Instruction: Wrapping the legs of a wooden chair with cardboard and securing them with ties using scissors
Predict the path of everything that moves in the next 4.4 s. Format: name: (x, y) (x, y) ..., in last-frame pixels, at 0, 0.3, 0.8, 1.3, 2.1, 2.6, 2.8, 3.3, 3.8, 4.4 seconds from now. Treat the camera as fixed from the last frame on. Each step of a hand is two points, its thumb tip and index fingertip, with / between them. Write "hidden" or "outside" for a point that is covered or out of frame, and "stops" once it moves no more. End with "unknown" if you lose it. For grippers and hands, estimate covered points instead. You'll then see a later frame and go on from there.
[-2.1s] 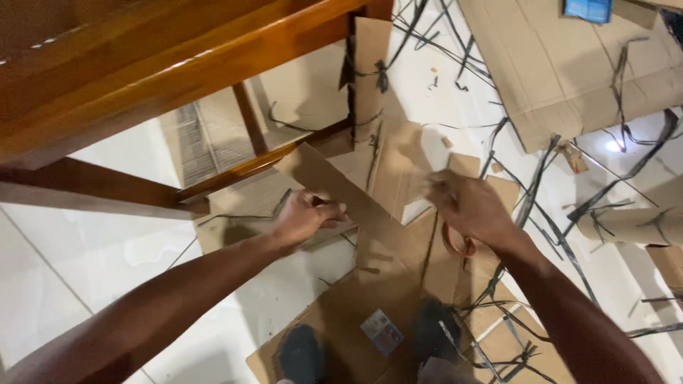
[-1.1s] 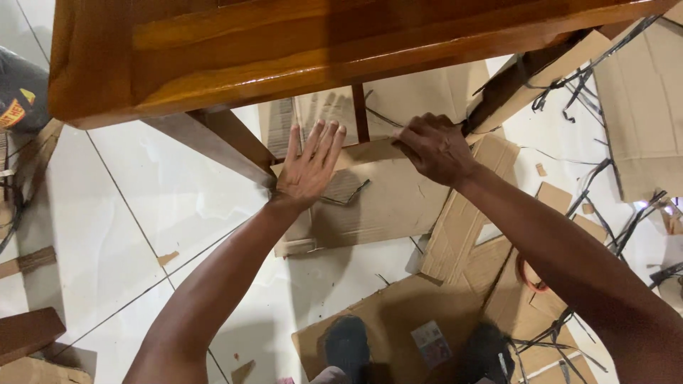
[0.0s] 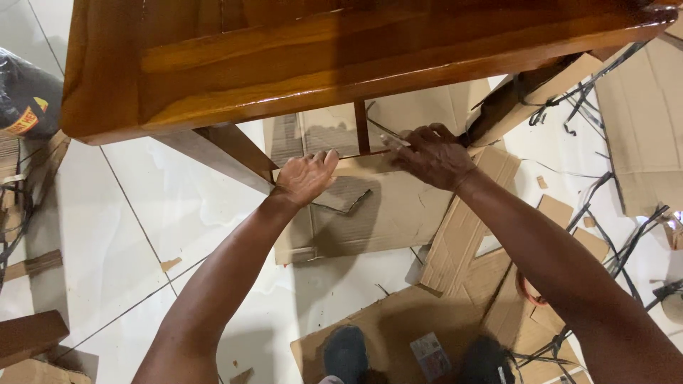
left hand: (332, 178)/(328, 161) (335, 177)/(333, 154) (332, 176)/(325, 162) (338, 170)/(331, 146) (352, 168)/(346, 162) (350, 165)/(345, 164) (355, 168)/(348, 162) (354, 169)/(346, 162) (344, 162)/(343, 163) (374, 163)/(348, 159)
right hand: (394, 163)/(394, 148) (395, 164)/(387, 136) (406, 147)/(379, 150) (402, 161)/(405, 146) (393, 154)/(395, 146) (393, 164)/(399, 151) (394, 164)/(404, 161) (399, 163)/(410, 164) (401, 158)/(419, 159) (366, 218)/(357, 210)

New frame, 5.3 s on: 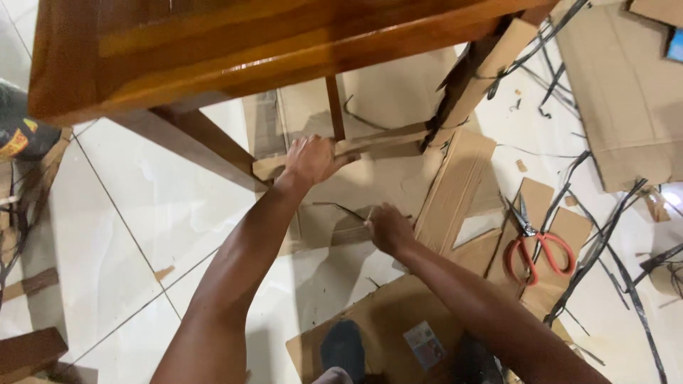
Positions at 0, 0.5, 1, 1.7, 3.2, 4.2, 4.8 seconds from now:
plain folded cardboard strip: (347, 148) (350, 154) (357, 154) (333, 163) stops
short black plastic tie: (357, 217) (411, 178) (403, 170) (401, 170) (400, 166) (406, 159) (404, 160)
left hand: (359, 156)/(328, 158) (360, 161)/(329, 166) (370, 158)/(352, 103) (385, 150)/(377, 161) (396, 146)/(391, 143) (395, 154)/(401, 144) (395, 150)/(394, 139)
right hand: (369, 220)/(373, 221) (411, 168)/(404, 166) (401, 130)/(402, 152) (402, 131)/(403, 153) (401, 145)/(408, 155) (405, 133)/(405, 152) (398, 141)/(405, 155)

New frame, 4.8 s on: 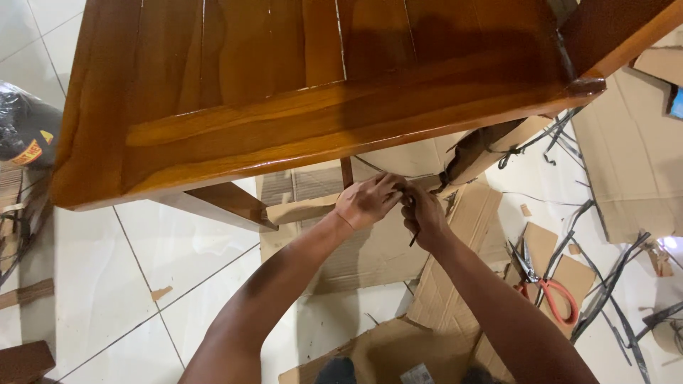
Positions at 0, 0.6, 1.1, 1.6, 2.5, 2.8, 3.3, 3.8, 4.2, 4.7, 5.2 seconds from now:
short black plastic tie: (410, 205) (405, 195) (408, 201) (406, 201) (408, 197) (409, 198) (409, 196) (411, 191) stops
left hand: (401, 194)/(400, 181) (400, 189)/(402, 168) (398, 186)/(398, 174) (400, 183)/(396, 190) (405, 193)/(400, 192) (405, 198)/(401, 198) (405, 199)/(400, 194) stops
right hand: (405, 186)/(411, 201) (407, 185)/(416, 198) (409, 187)/(414, 202) (406, 187)/(413, 205) (407, 196)/(412, 205) (416, 195)/(416, 200) (403, 206)/(408, 205) (416, 193)/(410, 191) (407, 191)/(422, 194) (415, 189)/(410, 197) (415, 185)/(413, 198)

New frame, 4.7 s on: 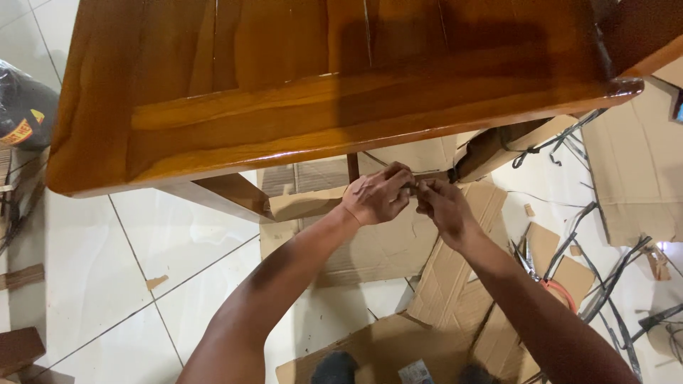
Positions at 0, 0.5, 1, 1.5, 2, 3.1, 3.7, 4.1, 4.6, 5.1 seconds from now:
left hand: (408, 188)/(409, 183) (409, 189)/(408, 186) (403, 178)/(404, 180) (403, 174)/(401, 177) (408, 174)/(412, 176) (406, 181)/(404, 179) (409, 181)/(408, 180) (409, 183)/(408, 181) (405, 180)/(407, 181) (403, 184)/(405, 183)
right hand: (420, 184)/(414, 191) (420, 180)/(418, 193) (417, 188)/(427, 188) (415, 211)/(409, 195) (412, 210)/(397, 191) (413, 201)/(411, 195) (412, 197)/(416, 188) (423, 187)/(424, 191) (414, 187)/(410, 188) (414, 181)/(425, 179)

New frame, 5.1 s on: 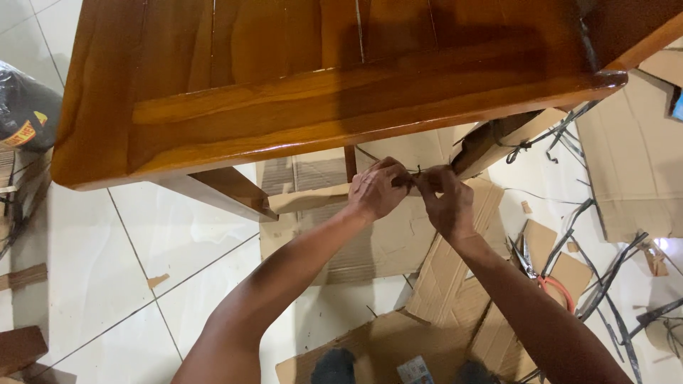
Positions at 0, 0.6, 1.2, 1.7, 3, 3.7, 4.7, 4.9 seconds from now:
short black plastic tie: (414, 177) (411, 177) (409, 183) (410, 182) (415, 190) (430, 137) stops
left hand: (404, 184)/(406, 182) (404, 184)/(408, 180) (406, 183)/(403, 180) (405, 187)/(403, 187) (406, 177)/(407, 176) (341, 201)/(324, 185) (324, 200)/(317, 187) (322, 200)/(318, 185)
right hand: (415, 180)/(426, 178) (417, 185)/(416, 185) (412, 192)/(411, 188) (414, 189)/(412, 188) (406, 228)/(409, 230) (416, 293)/(411, 278) (411, 255)/(405, 241) (391, 226)/(385, 207)

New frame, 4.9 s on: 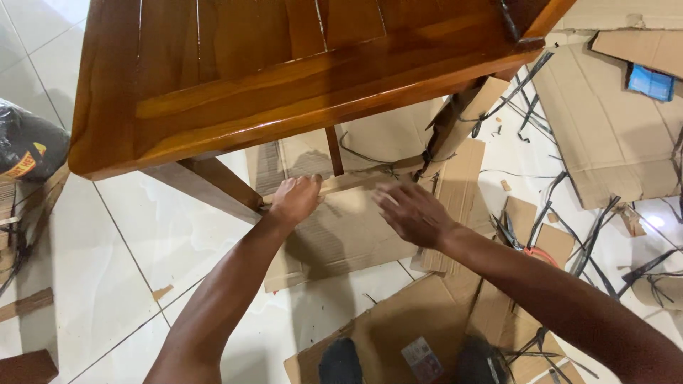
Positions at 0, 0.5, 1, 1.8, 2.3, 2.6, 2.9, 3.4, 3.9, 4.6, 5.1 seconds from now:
plain folded cardboard strip: (341, 182) (346, 175) (345, 165) (332, 136) (368, 143) (385, 150) (404, 160) stops
cardboard strip with yellow lettering: (457, 201) (457, 201) (457, 201) (457, 201) (480, 136) (518, 146) (526, 185) (660, 243) (639, 259) stops
cardboard strip with yellow and red print: (499, 286) (499, 286) (499, 286) (499, 286) (499, 286) (499, 286) (499, 286) (499, 286) (497, 268) (532, 236) (602, 256)
left hand: (318, 198)/(313, 185) (309, 192)/(311, 182) (310, 184)/(312, 176) (315, 167)/(300, 157) (338, 172)/(323, 160) (354, 184)/(342, 188) (359, 189)/(357, 154) (413, 249)/(425, 235) (412, 269)/(421, 256) (410, 267)/(416, 257) (408, 267)/(414, 257)
right hand: (384, 212)/(377, 195) (380, 174)/(368, 157) (380, 160)/(369, 151) (393, 166)/(374, 138) (450, 201)/(454, 180) (502, 203)/(507, 187) (507, 241)/(507, 230) (616, 307)/(628, 283) (447, 319)/(482, 283) (533, 311)/(552, 284) (509, 285)/(513, 272)

